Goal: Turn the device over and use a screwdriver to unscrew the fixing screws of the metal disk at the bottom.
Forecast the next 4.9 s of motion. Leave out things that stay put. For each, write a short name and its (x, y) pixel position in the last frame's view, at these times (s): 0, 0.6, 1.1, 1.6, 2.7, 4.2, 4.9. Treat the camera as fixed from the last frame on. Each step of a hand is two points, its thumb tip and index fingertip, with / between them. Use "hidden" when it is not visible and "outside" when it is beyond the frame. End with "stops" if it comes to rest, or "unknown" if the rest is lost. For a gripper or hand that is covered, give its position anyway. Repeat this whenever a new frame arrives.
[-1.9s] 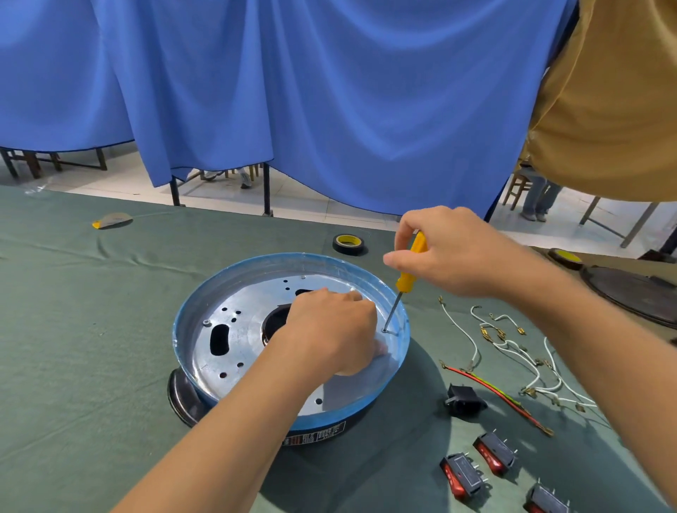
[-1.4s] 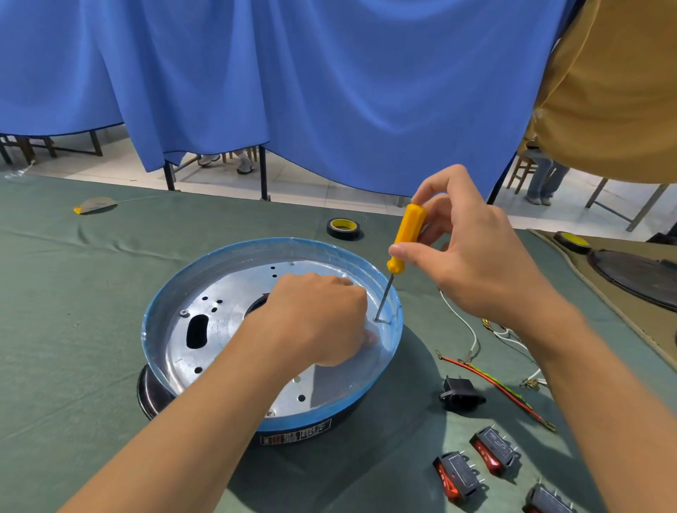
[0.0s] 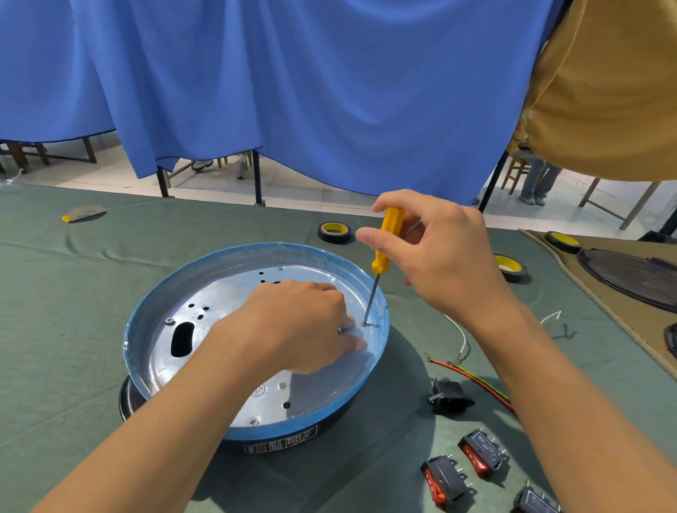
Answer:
right hand: (358, 221)/(370, 210) (377, 238)/(382, 223) (361, 231)/(388, 237) (369, 236)/(389, 234) (369, 238)/(385, 226) (351, 238)/(386, 241) (368, 233)/(392, 237)

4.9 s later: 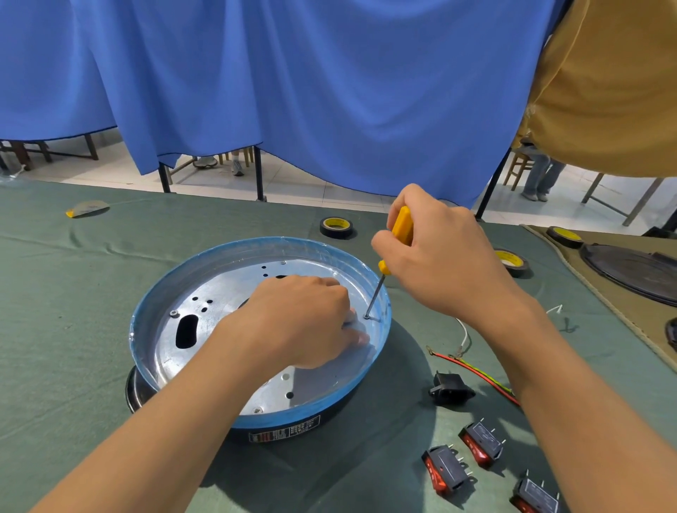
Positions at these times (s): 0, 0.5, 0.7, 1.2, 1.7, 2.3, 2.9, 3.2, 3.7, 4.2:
right hand: (370, 227)/(394, 231) (371, 223)/(394, 232) (366, 229)/(391, 228) (380, 230)/(402, 238) (365, 226)/(407, 245) (370, 257)/(379, 249) (353, 244)/(398, 250) (365, 243)/(378, 238) (349, 219)/(396, 236) (358, 233)/(369, 238)

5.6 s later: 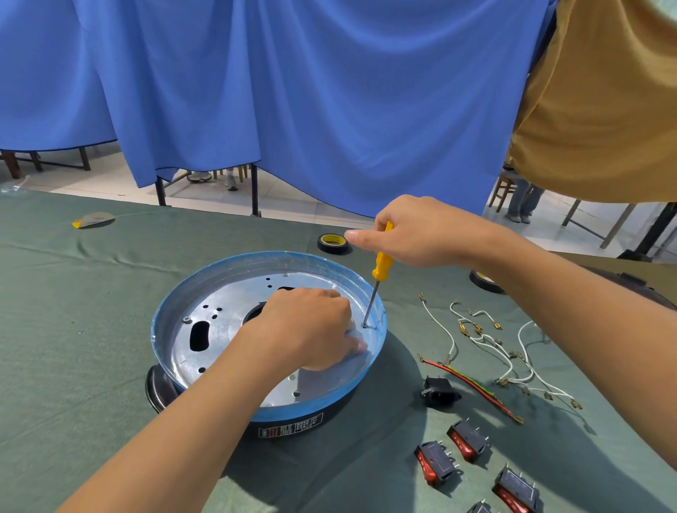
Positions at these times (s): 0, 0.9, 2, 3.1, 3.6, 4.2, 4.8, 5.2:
left hand: (368, 337)/(344, 325) (368, 337)/(345, 324) (368, 334)/(346, 323) (367, 335)/(344, 325) (366, 327)/(343, 323) (353, 323)/(367, 309) stops
right hand: (347, 234)/(387, 252) (355, 236)/(393, 249) (360, 247)/(379, 255) (356, 241)/(397, 255) (369, 251)/(376, 252) (359, 234)/(400, 254) (365, 261)/(367, 257) (367, 261)/(364, 257)

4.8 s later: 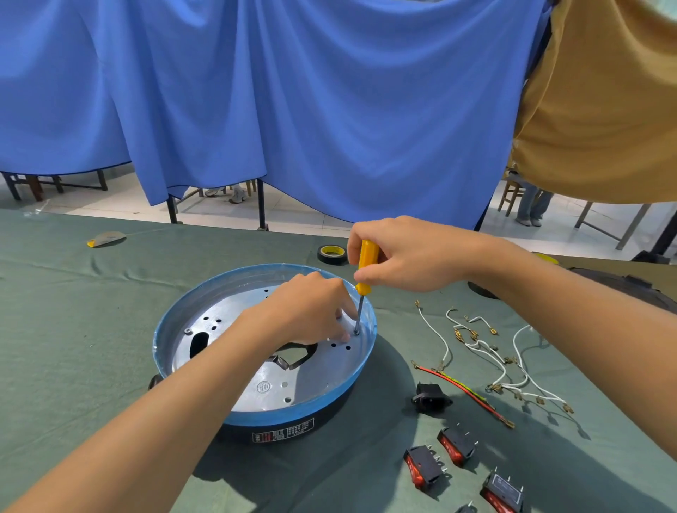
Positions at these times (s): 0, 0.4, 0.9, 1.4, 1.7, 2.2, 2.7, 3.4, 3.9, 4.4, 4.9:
round blue-rimmed cooker base with metal disk: (264, 346) (264, 346) (264, 346) (264, 346) (264, 346) (264, 346) (264, 346) (264, 346) (264, 346) (251, 339) (240, 330)
yellow-handled screwdriver: (364, 286) (364, 286) (372, 286) (372, 283) (395, 252) (428, 257) (412, 265) (384, 285) (438, 338) (356, 269) (345, 237)
long metal screw: (357, 330) (357, 330) (357, 330) (360, 329) (357, 328) (366, 297) (389, 293) hidden hidden hidden (389, 312)
left hand: (349, 335)/(358, 322) (349, 332)/(360, 318) (355, 334)/(367, 315) (361, 328)/(360, 327) (363, 310)/(361, 310) (367, 279)/(366, 283) (368, 273)/(360, 271) (340, 295)/(348, 273) (346, 309)/(313, 287) (331, 282)/(308, 297) (313, 281)/(296, 295)
right hand: (353, 272)/(354, 268) (354, 271)/(352, 268) (343, 253)/(378, 268) (358, 269)/(361, 262) (383, 232)/(397, 235) (388, 271)/(388, 270) (379, 284)/(379, 276) (379, 302)/(380, 300) (345, 289)/(363, 322) (364, 291)/(361, 288) (345, 257)/(354, 251)

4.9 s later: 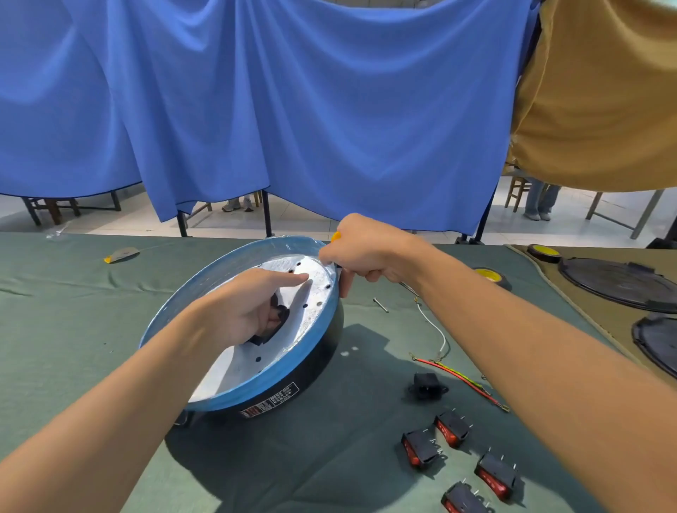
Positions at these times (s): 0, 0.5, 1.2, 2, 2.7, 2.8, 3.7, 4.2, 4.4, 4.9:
round blue-rimmed cooker base with metal disk: (243, 328) (252, 336) (251, 338) (246, 338) (230, 335) (231, 336) (240, 336) (256, 337) stops
yellow-handled screwdriver: (337, 238) (351, 227) (327, 278) (333, 276) (392, 305) (394, 325) (384, 296) (392, 308) (396, 314) (407, 330)
left hand: (311, 281)/(296, 295) (320, 307)/(303, 299) (321, 307)/(303, 292) (315, 309)/(295, 299) (300, 308)/(286, 305) (300, 310)/(285, 307) (305, 304)/(289, 312) (315, 306)/(305, 315) (315, 306)/(305, 320) (303, 315)/(283, 332)
right hand: (339, 256)/(346, 250) (334, 190)/(334, 194) (299, 266)/(330, 268) (319, 260)/(319, 250) (365, 287)/(353, 294) (353, 320)/(348, 323) (372, 309)/(387, 310) (391, 299)/(402, 295) (389, 299)/(402, 296) (350, 322)/(366, 331)

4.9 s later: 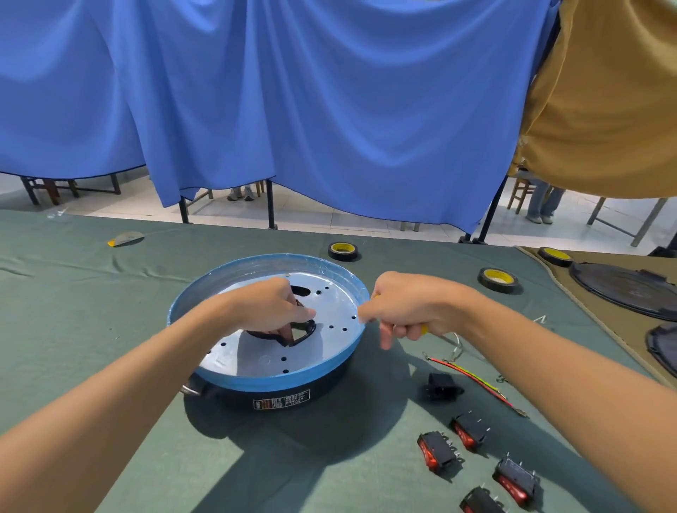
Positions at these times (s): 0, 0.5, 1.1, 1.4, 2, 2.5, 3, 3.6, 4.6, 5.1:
round blue-rimmed cooker base with metal disk: (269, 328) (275, 342) (278, 341) (276, 343) (279, 349) (285, 353) stops
yellow-handled screwdriver: (423, 329) (376, 280) (374, 285) (383, 301) (381, 295) (381, 288) (414, 257) (377, 258) (367, 264) (379, 266)
left hand: (316, 309)/(294, 325) (318, 332)/(330, 331) (330, 317)/(308, 330) (318, 322)/(313, 332) (321, 316)/(314, 321) (316, 321)/(314, 325) (338, 304)/(321, 292) (358, 336)/(363, 312) (363, 337)/(356, 324) (364, 335)/(357, 326)
right hand: (365, 318)/(381, 328) (369, 290)/(378, 301) (362, 292)/(368, 302) (382, 323)/(392, 332) (381, 313)/(385, 323) (376, 305)/(358, 304) (392, 233)/(381, 223) (370, 227)/(371, 216) (355, 238)/(361, 231) (380, 249)/(369, 236)

